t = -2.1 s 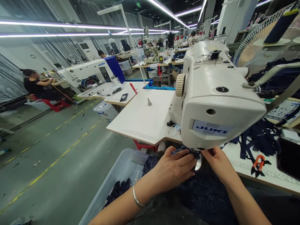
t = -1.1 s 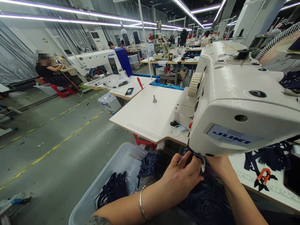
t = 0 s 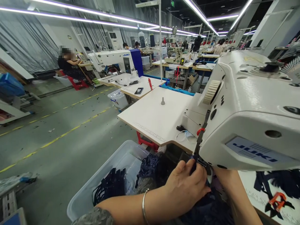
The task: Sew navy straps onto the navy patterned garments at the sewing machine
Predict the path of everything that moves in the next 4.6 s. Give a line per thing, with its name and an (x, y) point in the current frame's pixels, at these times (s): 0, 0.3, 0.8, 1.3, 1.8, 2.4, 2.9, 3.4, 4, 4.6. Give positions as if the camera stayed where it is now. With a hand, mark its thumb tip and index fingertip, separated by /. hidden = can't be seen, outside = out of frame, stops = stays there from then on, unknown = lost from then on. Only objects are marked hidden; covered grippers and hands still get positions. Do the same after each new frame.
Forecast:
navy patterned garment with straps: (209, 207) (208, 208) (209, 210) (211, 210) (204, 201) (204, 205) (206, 209) (205, 209) (202, 208) (206, 209)
left hand: (210, 188)/(206, 170) (208, 189)/(204, 170) (206, 189)/(208, 174) (209, 188)/(209, 172) (199, 174)/(203, 177) (202, 175)/(206, 180) (201, 182)/(207, 183) (198, 170)/(201, 172) (200, 184)/(210, 183) (208, 187)/(209, 174)
right hand: (207, 155)/(204, 147) (206, 154)/(204, 145) (207, 156)/(206, 147) (209, 154)/(206, 146) (215, 168)/(214, 164) (212, 169)/(211, 167) (215, 173)/(211, 169) (212, 169)/(208, 167) (216, 170)/(212, 167) (212, 160)/(210, 163)

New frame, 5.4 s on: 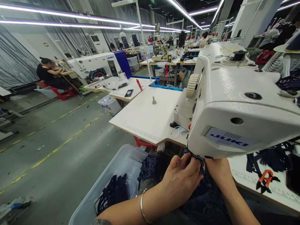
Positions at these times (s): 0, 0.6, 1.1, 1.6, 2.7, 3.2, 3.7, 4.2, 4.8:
navy patterned garment with straps: (204, 201) (203, 195) (198, 201) (204, 210) (201, 202) (209, 194) (218, 194) (211, 201) (201, 206)
left hand: (201, 175)/(201, 162) (199, 176)/(197, 162) (198, 177)/(200, 163) (206, 204)/(192, 197) (199, 177)/(200, 164) (197, 174)/(200, 163) (216, 214)/(201, 164) (192, 183)/(196, 166) (186, 174)/(197, 169)
right hand: (203, 150)/(199, 142) (204, 152)/(202, 152) (204, 180)/(202, 180) (210, 191)/(205, 184) (204, 157)/(210, 162) (217, 169)/(216, 170) (259, 200)/(255, 193) (260, 196)/(266, 212) (205, 165)/(205, 158)

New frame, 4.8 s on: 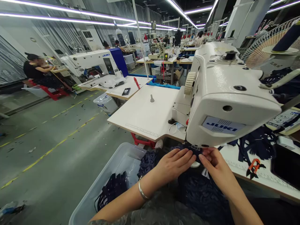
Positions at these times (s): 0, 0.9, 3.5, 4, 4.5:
navy patterned garment with straps: (199, 191) (200, 188) (174, 182) (181, 183) (187, 195)
left hand: (185, 164)/(195, 159) (183, 161)/(195, 157) (151, 174)/(149, 178) (115, 159)/(114, 162) (177, 161)/(176, 167)
right hand: (202, 155)/(201, 150) (202, 153)/(196, 144) unknown

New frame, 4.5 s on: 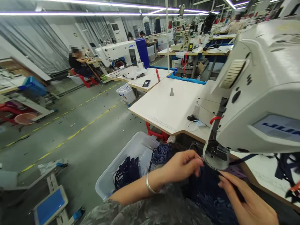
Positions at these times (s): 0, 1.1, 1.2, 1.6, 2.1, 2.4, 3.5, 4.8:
navy patterned garment with straps: (209, 194) (219, 200) (218, 202) (213, 199) (211, 197) (217, 194) (217, 198) (216, 190)
left hand: (201, 158)/(198, 163) (219, 182)/(215, 178) (218, 183)/(216, 180) (213, 180)/(208, 182) (216, 185)/(214, 180) (221, 192)/(216, 192) (221, 186)/(222, 186) (216, 159)/(218, 156)
right hand: (224, 184)/(220, 173) (232, 178)/(227, 172) (232, 175)/(227, 171) (220, 189)/(214, 181) (220, 178)/(213, 178) (221, 180)/(209, 175) (225, 189)/(229, 190) (222, 160)/(222, 158)

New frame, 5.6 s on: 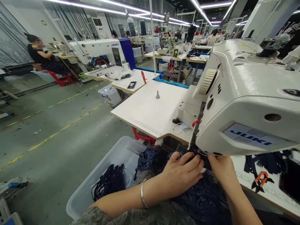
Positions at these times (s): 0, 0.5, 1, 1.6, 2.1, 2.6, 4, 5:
navy patterned garment with straps: (202, 195) (204, 196) (204, 196) (203, 196) (197, 190) (198, 194) (193, 189) (197, 191)
left hand: (200, 174)/(204, 163) (202, 173)/(204, 159) (202, 174)/(203, 159) (202, 174)/(202, 159) (186, 169)/(178, 151) (164, 150)/(163, 146) (198, 188)/(190, 187) (190, 173)/(201, 166)
right hand: (206, 149)/(202, 148) (205, 145)/(203, 139) (205, 146)/(203, 143) (205, 146)/(201, 145) (213, 154)/(212, 158) outside (195, 191)/(187, 188) (209, 169)/(207, 157)

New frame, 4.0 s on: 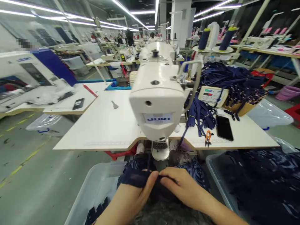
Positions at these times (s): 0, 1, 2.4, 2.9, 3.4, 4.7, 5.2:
navy patterned garment with straps: (157, 181) (167, 178) (171, 180) (172, 180) (178, 174) (170, 175) (172, 173)
left hand: (156, 179)/(156, 180) (158, 167)/(164, 155) (159, 164)/(161, 151) (160, 164)/(159, 151) (165, 166)/(161, 153) (155, 169)/(160, 151) (154, 165)/(159, 151)
right hand: (160, 181)/(155, 183) (171, 153)/(169, 144) (168, 145)/(167, 145) (173, 154)/(174, 156) (201, 156)/(199, 153) (167, 141)/(172, 144) (166, 141)/(169, 144)

